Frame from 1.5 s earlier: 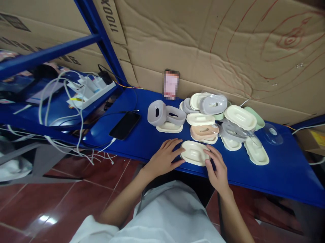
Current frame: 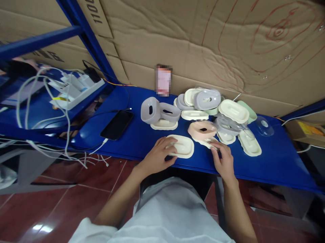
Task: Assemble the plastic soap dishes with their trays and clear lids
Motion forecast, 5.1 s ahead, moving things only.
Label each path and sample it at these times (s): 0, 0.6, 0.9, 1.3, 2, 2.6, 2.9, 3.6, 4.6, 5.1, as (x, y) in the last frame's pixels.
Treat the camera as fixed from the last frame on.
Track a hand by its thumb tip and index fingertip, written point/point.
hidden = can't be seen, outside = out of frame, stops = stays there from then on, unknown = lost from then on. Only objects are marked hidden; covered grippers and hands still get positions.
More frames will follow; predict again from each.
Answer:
cream plastic tray: (179, 146) (166, 144) (153, 136) stops
cream plastic tray: (204, 140) (192, 139) (190, 141) (189, 146) (185, 153) (187, 155) hidden hidden hidden hidden
peach slotted soap dish: (202, 130) (198, 129) (196, 129) (195, 131) (184, 146) (187, 149) (187, 151) (186, 158) (191, 146) (250, 148)
clear lid with sticker: hidden hidden hidden hidden (204, 129) (200, 141) (189, 150) (189, 157) (192, 145) (254, 149)
left hand: (175, 156)/(177, 153) (161, 153)/(161, 149) (161, 152)/(167, 144) (179, 156)/(186, 153) (177, 157)/(182, 154) (179, 159)/(182, 143) (181, 161)/(184, 144) (173, 176)/(181, 154) (182, 156)/(185, 143) (162, 150)/(168, 143)
right hand: (212, 149)/(210, 145) (196, 150)/(194, 145) (205, 145)/(202, 136) (204, 141)/(200, 134) (196, 154)/(190, 144) (209, 152)/(207, 142) (195, 164)/(192, 153) (197, 168)/(191, 160) (197, 160)/(195, 145) (240, 160)/(265, 149)

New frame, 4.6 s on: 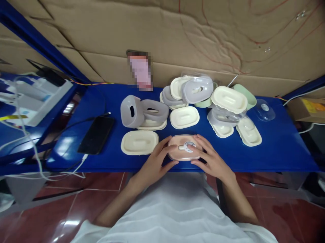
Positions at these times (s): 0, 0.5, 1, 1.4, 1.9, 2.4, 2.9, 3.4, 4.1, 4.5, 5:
cream plastic tray: (140, 142) (138, 143) (160, 145) (167, 146) (171, 150) (174, 153) hidden hidden hidden hidden hidden
peach slotted soap dish: (184, 148) (250, 142) (273, 138) stops
clear lid with sticker: (185, 146) (255, 142) (276, 137) stops
lavender slotted soap dish: (132, 111) (132, 111) (132, 111) (130, 111) (164, 140) (173, 143) (180, 142) (178, 142) (177, 142) (178, 141) (178, 139)
clear lid with sticker: hidden hidden hidden hidden hidden (196, 85) (199, 84) (198, 97) (177, 137) stops
left hand: (175, 161)/(177, 147) (150, 159)/(155, 152) (156, 163)/(163, 157) (141, 126)/(134, 115) (150, 157)/(159, 151) (164, 153)/(167, 144) (172, 152)/(172, 147) (170, 150)/(171, 142) (170, 149)/(174, 139) (170, 150)/(175, 143) (171, 147)/(174, 140)
right hand: (192, 162)/(187, 147) (239, 157)/(267, 145) (259, 145)/(275, 127) (193, 163)/(186, 151) (179, 158)/(175, 145) (178, 160)/(174, 151) (205, 100)/(206, 81) (202, 115)/(208, 94) (188, 153)/(187, 139) (190, 153)/(187, 143) (191, 151)/(185, 141)

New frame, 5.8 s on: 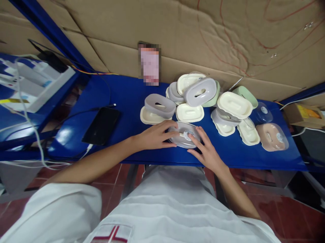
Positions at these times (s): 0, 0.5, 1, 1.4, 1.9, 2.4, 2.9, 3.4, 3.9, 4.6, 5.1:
lavender slotted soap dish: (184, 136) (184, 135) (119, 90) (129, 95) stops
clear lid with sticker: (184, 134) (185, 134) (118, 86) (128, 92) (129, 91) (129, 91) (129, 91) (129, 91) (129, 91) hidden hidden
cream plastic tray: (190, 113) (190, 113) (191, 113) (193, 128) (188, 137) hidden hidden hidden hidden hidden hidden
lavender slotted soap dish: (160, 105) (160, 105) (160, 105) (160, 105) (162, 107) (190, 135) (188, 138) (188, 138) (187, 139) (142, 101) (124, 89)
clear lid with sticker: hidden hidden hidden hidden hidden hidden (245, 122) (262, 133) (187, 137) (141, 98) (122, 84)
left hand: (176, 145)/(178, 136) (176, 146)/(182, 135) (127, 101)/(108, 87) (137, 108)/(136, 100) (153, 115)/(157, 108) (186, 147)/(189, 144) (182, 149)/(186, 147) (181, 149)/(184, 147) (180, 149)/(187, 135) (144, 116)/(134, 100) (130, 97)/(104, 78)
right hand: (190, 149)/(190, 136) (193, 152)/(197, 133) (193, 135)/(191, 119) (194, 141)/(188, 133) (190, 150)/(188, 137) (197, 150)/(192, 140) (238, 125)/(254, 112) (256, 138)/(267, 126) (194, 151)/(192, 136) (194, 149)/(200, 132) (192, 148)/(194, 130)

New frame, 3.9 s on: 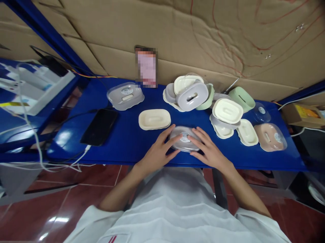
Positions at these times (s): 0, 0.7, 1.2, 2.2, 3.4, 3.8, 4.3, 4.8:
lavender slotted soap dish: (184, 140) (138, 103) (121, 91) stops
clear lid with sticker: (184, 138) (137, 100) (120, 86) (119, 87) (119, 87) (119, 87) (119, 87) hidden
lavender slotted soap dish: (193, 97) (193, 97) (193, 97) (183, 125) (175, 123) (176, 123) (175, 123) (107, 77)
clear lid with sticker: (190, 82) (190, 82) (190, 82) (190, 82) (186, 106) (176, 121) (175, 120) (104, 72)
left hand: (177, 150)/(183, 136) (140, 117)/(131, 103) (127, 100)/(102, 81) (172, 136)/(179, 130) (170, 133)/(173, 110) (171, 134)/(174, 114) (171, 134)/(173, 117) (116, 94)/(83, 68)
right hand: (192, 152)/(188, 137) (191, 150)/(196, 132) (190, 150)/(191, 131) (185, 136)/(179, 131) (188, 118)/(189, 91) (181, 132)/(175, 116) (180, 135)/(177, 116) (182, 133)/(180, 114)

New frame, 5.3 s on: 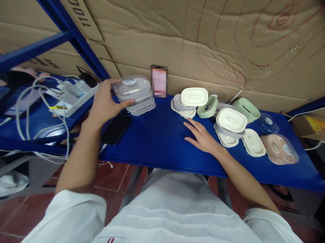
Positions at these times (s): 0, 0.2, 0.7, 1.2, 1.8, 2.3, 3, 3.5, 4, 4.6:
cream plastic tray: (232, 120) (232, 120) (232, 118) (182, 138) (179, 149) hidden hidden hidden hidden hidden
lavender slotted soap dish: (181, 102) (181, 102) (182, 103) (184, 112) (180, 140) (179, 133) (181, 132) (183, 131) (181, 134) (165, 139)
clear lid with sticker: hidden hidden hidden (231, 120) (231, 120) (231, 120) (235, 119) (233, 110) (181, 131) (165, 137)
left hand: (137, 104)/(120, 82) (139, 105)/(121, 81) (173, 113)/(176, 105) (178, 117)/(177, 113) (176, 157)/(179, 146) (174, 145)/(178, 138) (172, 140)/(178, 138) (176, 142)/(180, 128) (176, 145)/(181, 117) (160, 150)/(161, 129)
right hand: (186, 138)/(183, 122) (186, 138)/(183, 123) (219, 123)/(217, 117) (184, 147)/(175, 142) (184, 153)/(179, 140) (187, 142)/(181, 136) (225, 121)/(238, 104) (225, 121)/(235, 103) (183, 145)/(177, 132) (183, 133)/(175, 122)

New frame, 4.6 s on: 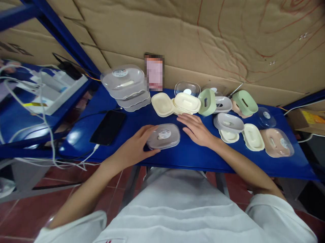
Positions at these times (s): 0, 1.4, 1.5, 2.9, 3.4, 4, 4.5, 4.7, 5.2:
lavender slotted soap dish: (163, 137) (137, 127) stops
clear lid with sticker: (163, 134) (133, 124) (133, 124) (133, 124) (133, 124) (133, 124) (133, 124) hidden hidden
green slotted soap dish: (207, 102) (195, 121) (191, 123) (189, 131) (187, 130) (187, 129) (176, 127) (125, 127) (127, 123)
clear lid with sticker: hidden (218, 103) (218, 103) (218, 105) (188, 127) (187, 127) (177, 124) (124, 124) (126, 119)
cream plastic tray: (184, 112) (190, 134) (190, 135) hidden hidden hidden hidden hidden hidden
cream plastic tray: (187, 103) (187, 103) (187, 103) (187, 103) (187, 103) (187, 103) (187, 103) (189, 106) (183, 117)
cream plastic tray: (163, 105) (163, 105) (163, 105) (163, 105) (163, 105) (163, 105) (163, 105) (174, 110) (173, 122)
left hand: (159, 148)/(159, 127) (181, 135)/(186, 125) (181, 135)/(186, 127) (183, 140)/(182, 137) (180, 138)/(186, 125) (182, 137)/(187, 125) (169, 138)/(171, 125) (134, 138)/(123, 124) (151, 142)/(152, 133)
right hand: (182, 130)/(174, 119) (206, 131)/(205, 127) (199, 137)/(196, 129) (209, 112)/(215, 105) (197, 141)/(189, 128) (193, 141)/(189, 125) (199, 133)/(197, 117) (191, 131)/(186, 119) (184, 135)/(176, 126)

